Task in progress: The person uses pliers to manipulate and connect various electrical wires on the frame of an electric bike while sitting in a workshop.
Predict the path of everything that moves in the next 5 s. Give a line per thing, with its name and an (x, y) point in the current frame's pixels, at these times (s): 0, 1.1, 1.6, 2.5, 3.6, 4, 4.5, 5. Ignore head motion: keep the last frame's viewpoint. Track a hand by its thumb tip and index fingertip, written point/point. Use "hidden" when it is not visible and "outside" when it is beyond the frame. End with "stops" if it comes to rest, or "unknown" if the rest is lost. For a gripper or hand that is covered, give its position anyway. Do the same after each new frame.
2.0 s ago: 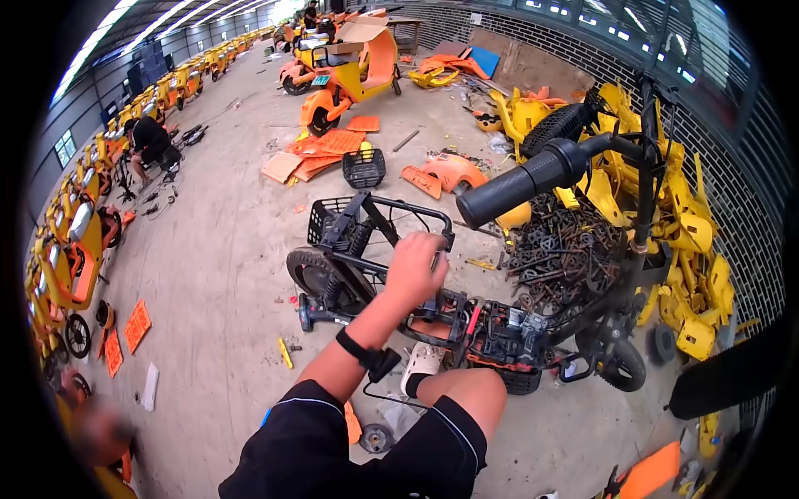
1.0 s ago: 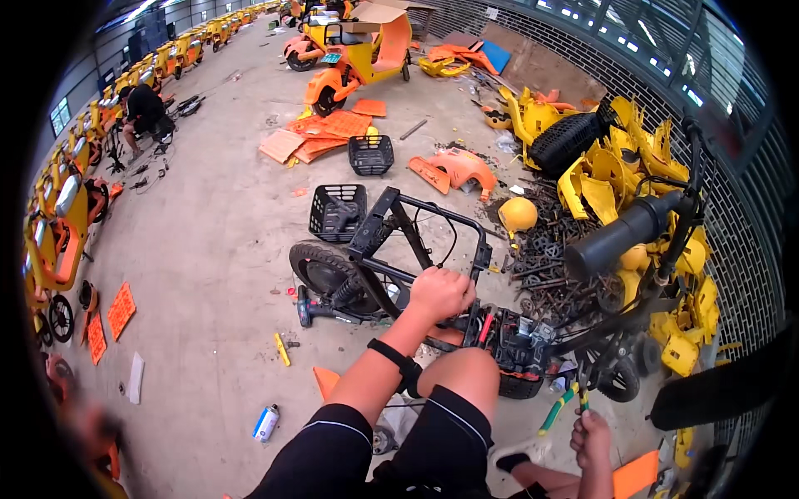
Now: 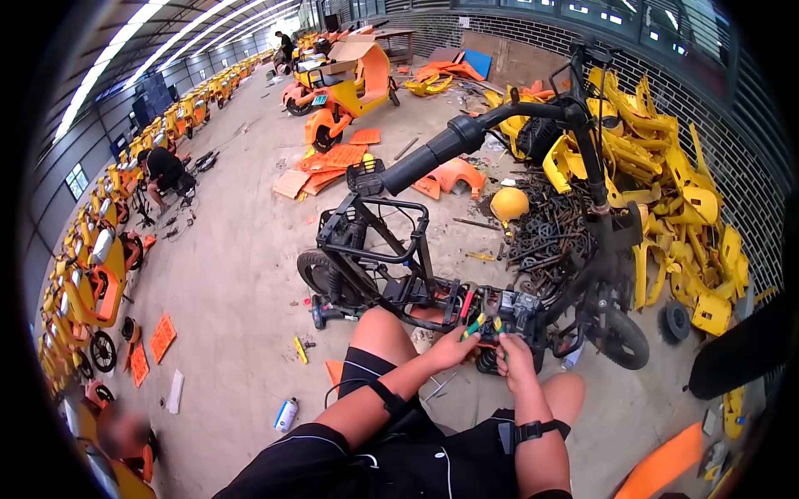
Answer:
green and yellow handled pliers: (489, 323) (454, 345) (420, 333) (458, 343) (471, 331) (452, 336) (459, 340) (461, 351)
hammer with red and black handle: (466, 309) (466, 309) (466, 309) (500, 310) stops
left hand: (476, 335)/(475, 335) (453, 358)/(450, 358) (435, 349)/(430, 343) (462, 361)/(458, 352) (468, 361)/(463, 341) (459, 359)/(450, 341) (464, 364)/(457, 343) (465, 374)/(456, 358)
right hand: (502, 336)/(497, 340) (459, 351)/(459, 354) (443, 338)/(443, 344) (489, 348)/(493, 351) (457, 335)/(457, 342) (452, 333)/(457, 342) (460, 337)/(458, 346) (450, 349)/(445, 360)

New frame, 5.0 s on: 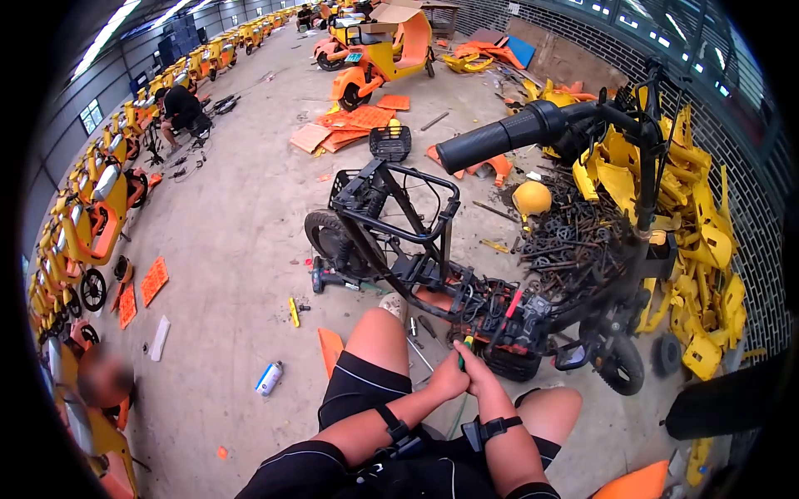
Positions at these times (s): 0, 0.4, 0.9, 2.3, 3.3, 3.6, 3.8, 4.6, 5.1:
green and yellow handled pliers: (467, 346) (461, 345) (460, 347) (474, 344) (493, 351) (481, 357) (478, 364) (451, 389) (469, 399)
left hand: (468, 371)/(461, 352) (457, 374)/(451, 359) (458, 376)/(450, 364) (440, 294)/(435, 273) (482, 204)/(474, 142) (411, 217)/(411, 202) (420, 220)/(412, 214) (418, 228)/(415, 223) (417, 229)/(416, 226)
right hand: (457, 341)/(448, 351) (446, 343)/(438, 353) (446, 345)/(442, 354) (463, 343)/(459, 342) (480, 360)/(480, 355) (472, 372)/(472, 366) (467, 378)/(467, 374) (450, 405)/(460, 401) (471, 414)/(476, 413)

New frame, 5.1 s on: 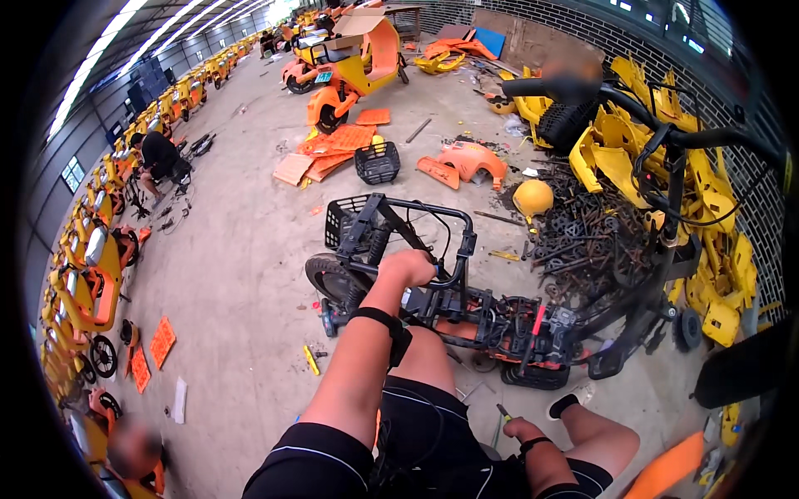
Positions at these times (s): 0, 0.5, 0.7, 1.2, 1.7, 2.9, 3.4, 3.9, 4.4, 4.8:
green and yellow handled pliers: (506, 417) (502, 411) (487, 409) (499, 377) (538, 373) (536, 372) (538, 357) (532, 360) (524, 323) (510, 310)
stripped black electric bike frame: (493, 319) (505, 321) (491, 324) (490, 321) (506, 324) (498, 332) (502, 327) (508, 327) (495, 321) (495, 321)
left hand: (433, 270)/(430, 264) (433, 271)/(429, 264) (425, 271)/(424, 265) (429, 264)/(425, 259) (427, 252)/(419, 251) (437, 294)/(440, 272) (429, 291)/(429, 262) (452, 306)/(447, 275) (524, 332)/(508, 330) (530, 335)/(518, 313)
right hand: (510, 431)/(514, 428) (497, 422)/(499, 421) (488, 418)/(495, 413) (503, 389)/(507, 378) (536, 392)/(541, 374) (525, 392)/(524, 377) (527, 376)/(526, 362) (526, 380)/(526, 364) (521, 341)/(535, 318) (508, 322)/(520, 306)

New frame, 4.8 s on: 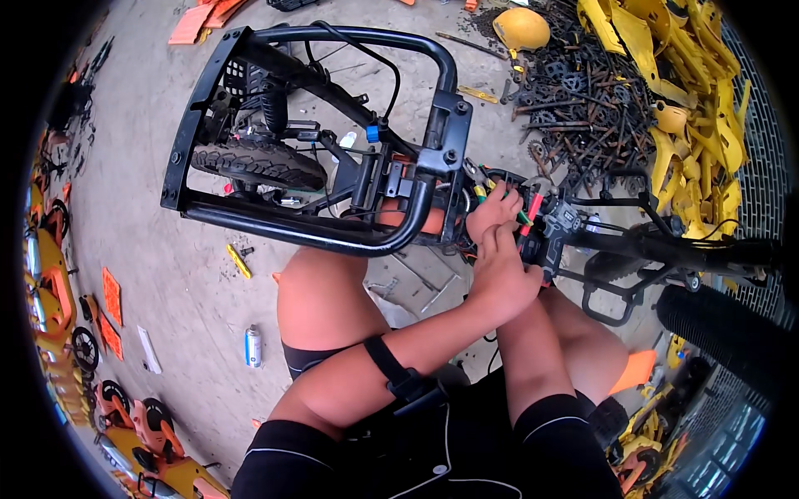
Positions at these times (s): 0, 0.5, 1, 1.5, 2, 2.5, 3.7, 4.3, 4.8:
green and yellow handled pliers: (487, 188) (479, 188) (478, 187) (493, 190) (495, 218) (478, 216) (461, 189) stops
left hand: (527, 267)/(509, 222) (519, 250)/(506, 213) (508, 227)/(500, 213) (522, 232)/(519, 224) (503, 235)/(480, 210) (470, 228)/(461, 227) (449, 202)/(446, 199) (455, 202)/(458, 209) (457, 202)/(466, 210)
right hand: (484, 206)/(502, 184) (483, 206)/(497, 190) (483, 201)/(493, 186) (489, 195)/(495, 184) (490, 229)/(480, 216) (485, 243)/(476, 233) (480, 211)/(482, 210) (481, 213)/(483, 216) (481, 210)/(488, 216)

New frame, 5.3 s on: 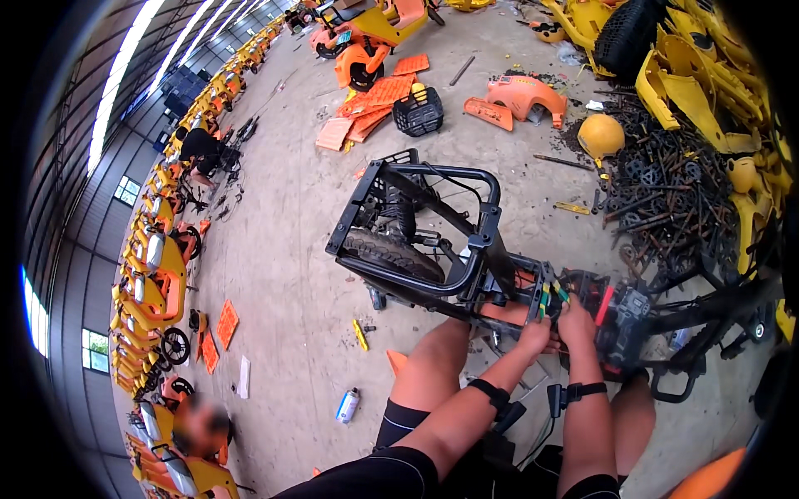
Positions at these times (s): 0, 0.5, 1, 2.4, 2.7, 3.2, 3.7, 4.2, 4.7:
green and yellow handled pliers: (552, 291) (549, 291) (548, 291) (548, 290) (549, 290) (551, 289) (553, 291) (533, 295) (536, 288)
left hand: (546, 315)/(552, 325) (543, 315)/(550, 330) (540, 316)/(550, 333) (433, 238)/(429, 225) (432, 236)/(431, 227) (419, 248)/(428, 237) (423, 249)/(431, 238) stops
right hand: (565, 304)/(571, 296) (555, 303)/(570, 303) (537, 310)/(569, 290) (536, 316)/(564, 294) (538, 318)/(565, 298) (546, 318)/(568, 295) (546, 316)/(572, 292) (527, 299)/(532, 306) (523, 296)/(534, 303)

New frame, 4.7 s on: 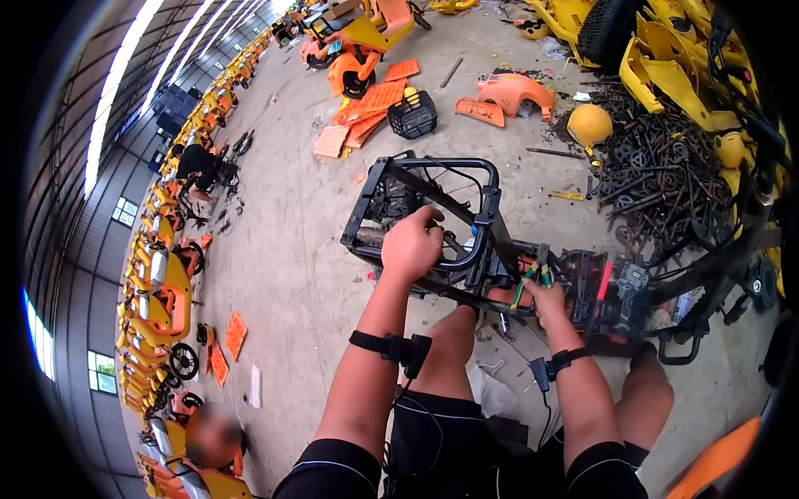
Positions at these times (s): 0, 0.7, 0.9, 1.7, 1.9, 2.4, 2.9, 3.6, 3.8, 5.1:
left hand: (434, 231)/(437, 221) (487, 279)/(492, 267) (517, 317)/(506, 288) (534, 306)/(509, 284) (537, 322)/(515, 284) (545, 323)/(515, 285) (548, 317)/(515, 283) (548, 318)/(514, 280) stops
right hand: (526, 279)/(537, 285) (515, 285)/(530, 296) (515, 282)/(531, 294) (522, 278)/(533, 287) (524, 278)/(533, 288) (522, 277)/(526, 293) (541, 272)/(536, 290) stops

